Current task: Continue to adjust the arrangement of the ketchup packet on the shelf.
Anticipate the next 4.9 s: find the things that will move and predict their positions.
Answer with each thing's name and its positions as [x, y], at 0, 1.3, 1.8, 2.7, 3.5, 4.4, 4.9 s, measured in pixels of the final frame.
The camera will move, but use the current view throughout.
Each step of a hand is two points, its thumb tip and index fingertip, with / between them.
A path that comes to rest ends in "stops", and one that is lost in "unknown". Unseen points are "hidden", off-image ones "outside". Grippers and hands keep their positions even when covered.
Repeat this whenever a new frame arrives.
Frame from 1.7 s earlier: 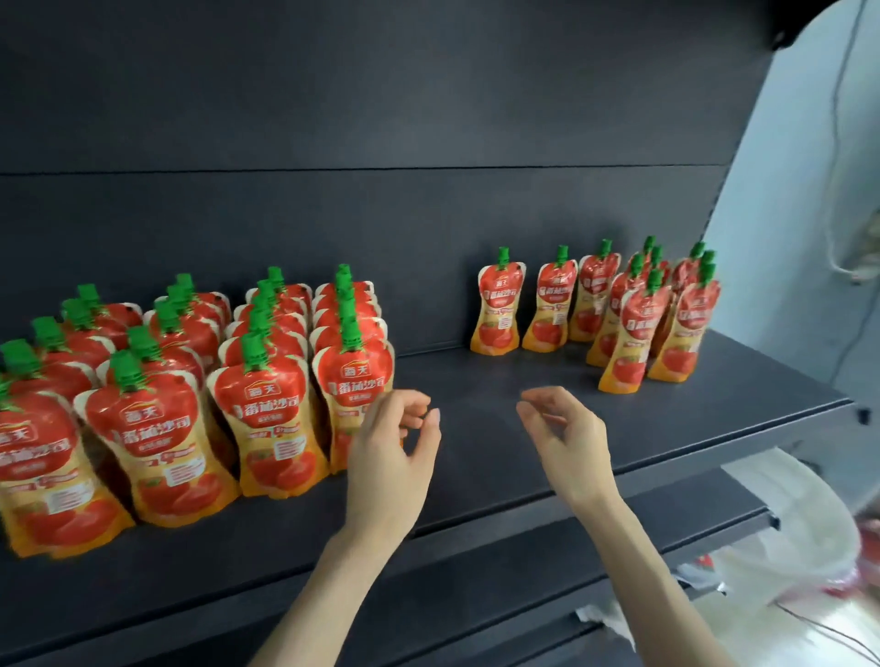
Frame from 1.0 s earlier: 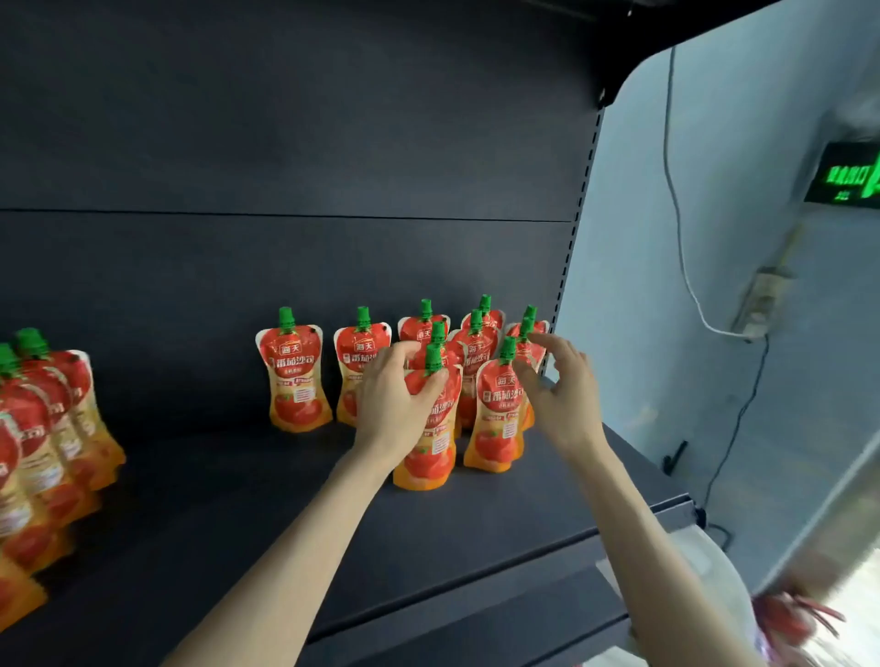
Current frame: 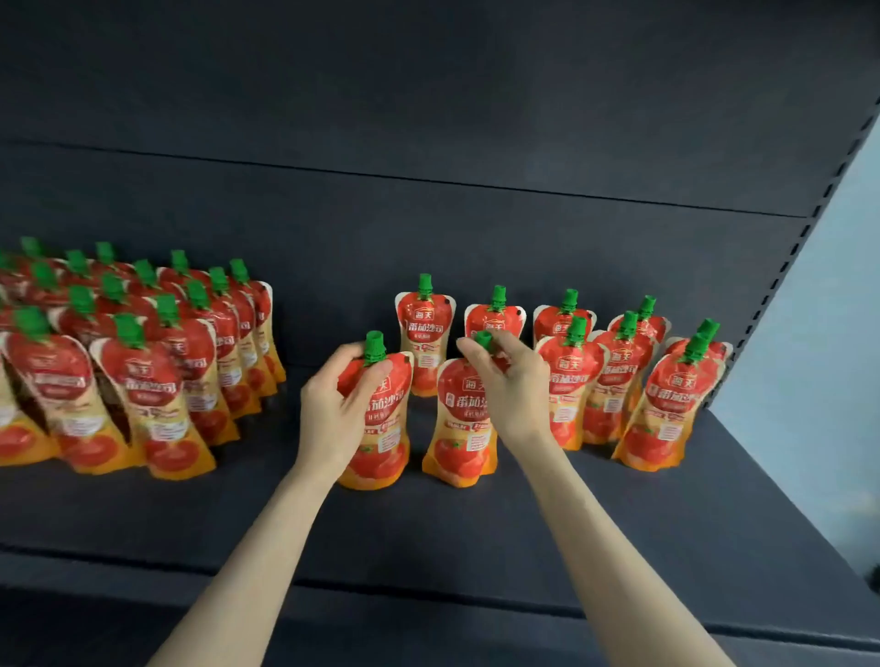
red ketchup pouch with green cap: [374, 417] [329, 348] [325, 341] [320, 338] [314, 335] [306, 310] [306, 310]
red ketchup pouch with green cap: [465, 417] [382, 352] [381, 345] [377, 343] [368, 340] [368, 313] [368, 313]
red ketchup pouch with green cap: [424, 337] [424, 337] [424, 337] [424, 337] [424, 337] [433, 342] [449, 335]
red ketchup pouch with green cap: [495, 325] [495, 325] [495, 325] [495, 325] [495, 325] [483, 351] [484, 353]
left hand: [386, 360]/[385, 347] [322, 364]/[297, 342] [319, 357]/[294, 342] [315, 359]/[290, 341] [314, 364]/[296, 346] [448, 278]/[453, 266] [472, 277]/[466, 282]
right hand: [464, 337]/[464, 351] [370, 370]/[390, 350] [373, 368]/[395, 354] [374, 365]/[396, 355] [371, 364]/[399, 352] [491, 296]/[496, 278] [482, 293]/[490, 285]

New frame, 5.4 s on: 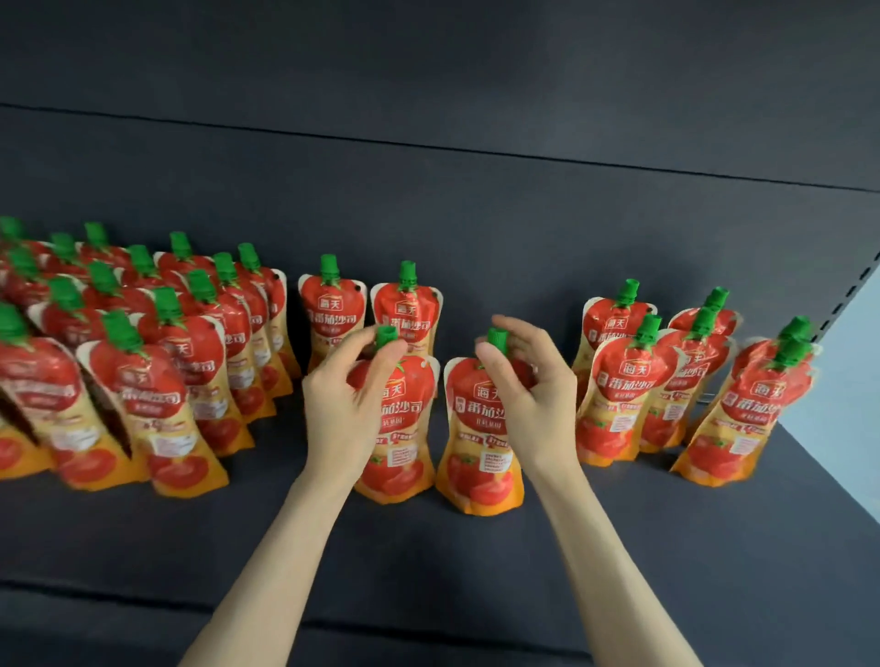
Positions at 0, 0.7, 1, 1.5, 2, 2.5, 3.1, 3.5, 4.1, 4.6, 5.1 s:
red ketchup pouch with green cap: [396, 422] [325, 370] [335, 367] [335, 355] [331, 354] [329, 352] [328, 350] [326, 347] [322, 329] stops
red ketchup pouch with green cap: [483, 429] [387, 379] [395, 376] [405, 364] [402, 363] [400, 359] [399, 357] [397, 356] [399, 335] stops
left hand: [401, 343]/[396, 321] [317, 377]/[312, 362] [329, 405]/[297, 369] [329, 390]/[294, 358] [327, 388]/[291, 357] [327, 385]/[292, 353] [328, 384]/[293, 354] [326, 389]/[290, 357] [491, 400]/[498, 401] [684, 337]/[661, 304] [684, 359]/[663, 353]
right hand: [482, 346]/[495, 317] [366, 362]/[394, 349] [367, 415]/[392, 387] [386, 402]/[413, 377] [385, 401]/[417, 376] [386, 395]/[417, 373] [385, 394]/[420, 374] [382, 395]/[423, 375] [610, 412]/[606, 399] [798, 359]/[814, 331] [762, 372]/[764, 360]

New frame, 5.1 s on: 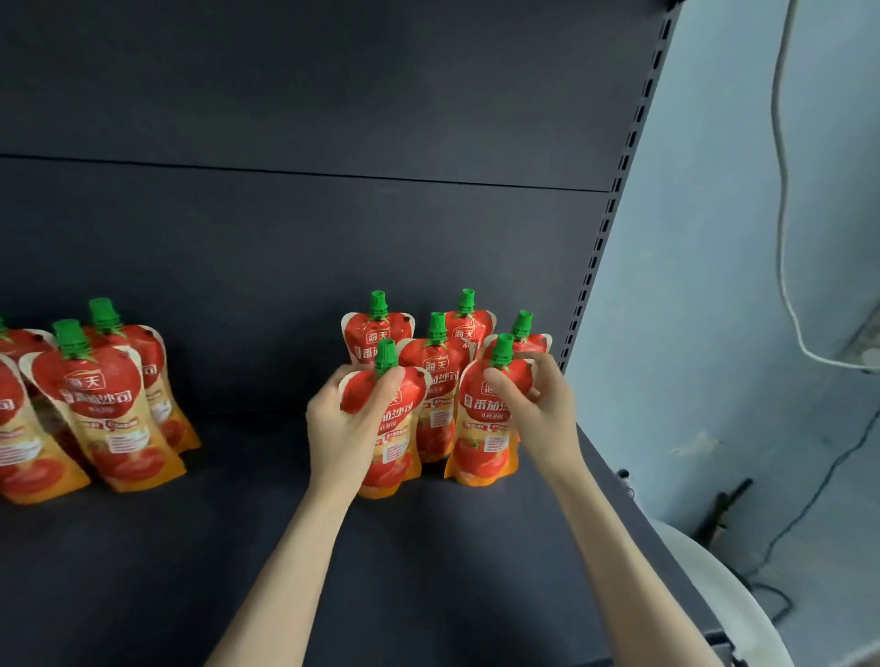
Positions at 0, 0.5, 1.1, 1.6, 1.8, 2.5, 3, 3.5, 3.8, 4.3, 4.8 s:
red ketchup pouch with green cap: [386, 426] [392, 571] outside outside outside outside outside outside outside outside outside
red ketchup pouch with green cap: [490, 418] [500, 515] outside outside outside [98, 458] [91, 448] [95, 447] stops
left hand: [399, 372]/[389, 367] [406, 513]/[413, 524] outside outside outside outside outside outside outside outside outside
right hand: [487, 370]/[496, 357] [497, 454]/[486, 453] outside outside outside [39, 496]/[101, 462] [48, 496]/[101, 470] [66, 498]/[102, 472] [67, 498]/[103, 471] [67, 497]/[110, 467] [75, 499]/[109, 467]

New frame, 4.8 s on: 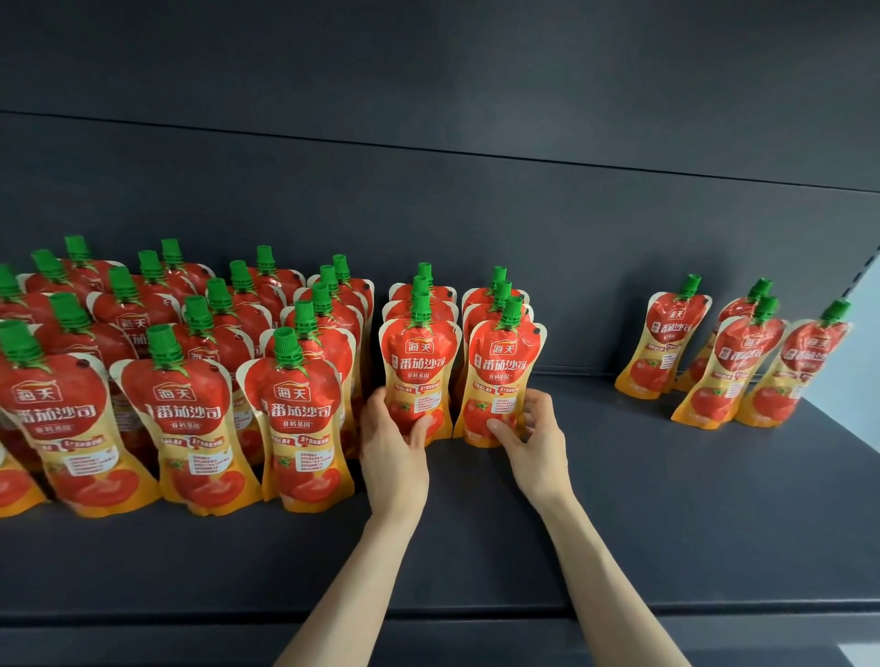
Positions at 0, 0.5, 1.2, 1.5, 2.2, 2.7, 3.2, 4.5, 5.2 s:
red ketchup pouch with green cap: [418, 377] [419, 377] [420, 376] [419, 375] [421, 340] stops
red ketchup pouch with green cap: [498, 380] [498, 379] [498, 380] [497, 378] [503, 348] stops
red ketchup pouch with green cap: [732, 370] [732, 370] [732, 370] [732, 370] [732, 370] [732, 370] [739, 372] [422, 451] [421, 413]
red ketchup pouch with green cap: [793, 370] [793, 370] [793, 370] [793, 370] [793, 370] [793, 370] [793, 373] [523, 445] [504, 417]
left hand: [427, 412]/[384, 385] [427, 410]/[384, 383] [428, 412]/[381, 384] [426, 412]/[377, 385] [674, 382]/[671, 377] [777, 315]/[743, 292] [773, 348]/[770, 341] [434, 402]/[425, 385] [443, 463]/[405, 418]
right hand: [491, 417]/[511, 396] [491, 417]/[510, 398] [488, 419]/[510, 395] [494, 418]/[519, 391] [751, 386]/[748, 382] [844, 321]/[845, 296] [811, 344]/[822, 335] [527, 400]/[539, 392] [487, 456]/[506, 424]

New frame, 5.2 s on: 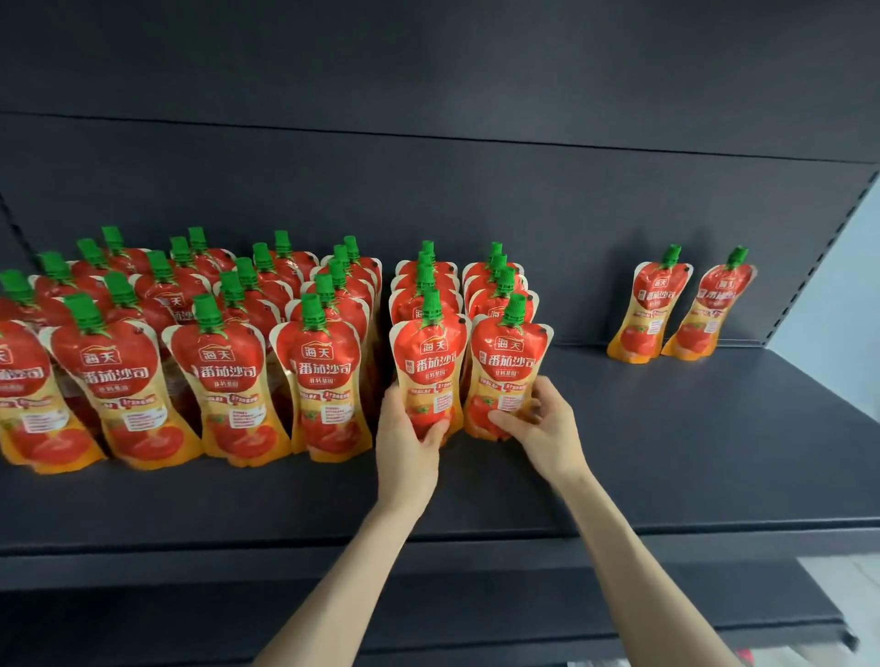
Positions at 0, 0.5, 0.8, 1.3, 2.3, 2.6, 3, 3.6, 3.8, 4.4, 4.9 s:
red ketchup pouch with green cap: [429, 374] [429, 367] [427, 365] [422, 363] [423, 363] [424, 360] [427, 334] stops
red ketchup pouch with green cap: [503, 375] [504, 367] [504, 365] [501, 366] [500, 366] [500, 364] [510, 341] stops
red ketchup pouch with green cap: [650, 311] [650, 311] [650, 311] [650, 311] [650, 311] [650, 311] [650, 311] [650, 311] [656, 309] [697, 328] [761, 457]
red ketchup pouch with green cap: [711, 309] [711, 309] [711, 309] [711, 309] [711, 309] [711, 309] [711, 309] [711, 309] [706, 309] [744, 319] [790, 411]
left hand: [451, 416]/[415, 377] [441, 407]/[399, 374] [439, 406]/[389, 370] [435, 403]/[388, 371] [432, 402]/[386, 368] [439, 413]/[395, 375] [558, 377]/[557, 368] [683, 264]/[654, 243] [686, 252]/[668, 253] [731, 285]/[717, 266] [813, 377]/[820, 366]
right hand: [489, 408]/[505, 380] [491, 409]/[516, 383] [492, 410]/[520, 381] [491, 407]/[517, 379] [491, 406]/[516, 377] [501, 406]/[528, 378] [643, 371]/[639, 368] [756, 264]/[752, 250] [735, 258]/[735, 247] [777, 278]/[791, 269] [847, 345]/[852, 343]

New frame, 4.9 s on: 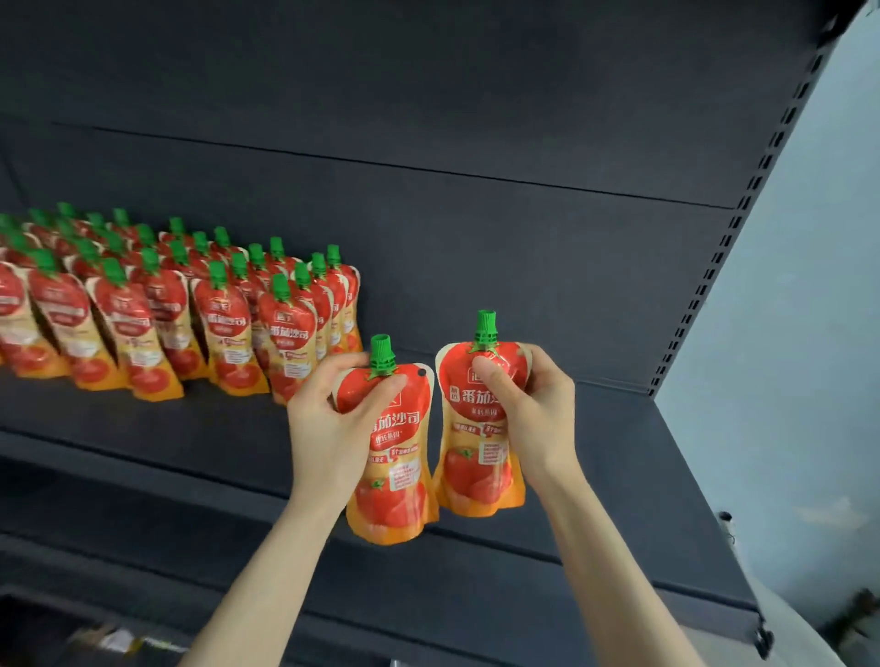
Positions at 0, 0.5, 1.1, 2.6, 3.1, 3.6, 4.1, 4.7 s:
red ketchup pouch with green cap: [389, 448] [78, 473] [161, 354] [239, 357] [244, 358] [236, 356] stops
red ketchup pouch with green cap: [480, 425] [196, 453] [238, 367] [297, 370] stops
left hand: [402, 374]/[380, 359] [62, 388]/[30, 373] [146, 298]/[127, 284] [196, 388]/[180, 359] [201, 387]/[186, 359] [202, 377]/[180, 351] stops
right hand: [477, 358]/[486, 358] [170, 384]/[176, 378] [220, 315]/[222, 308] [249, 389]/[279, 375] [254, 391]/[287, 376] stops

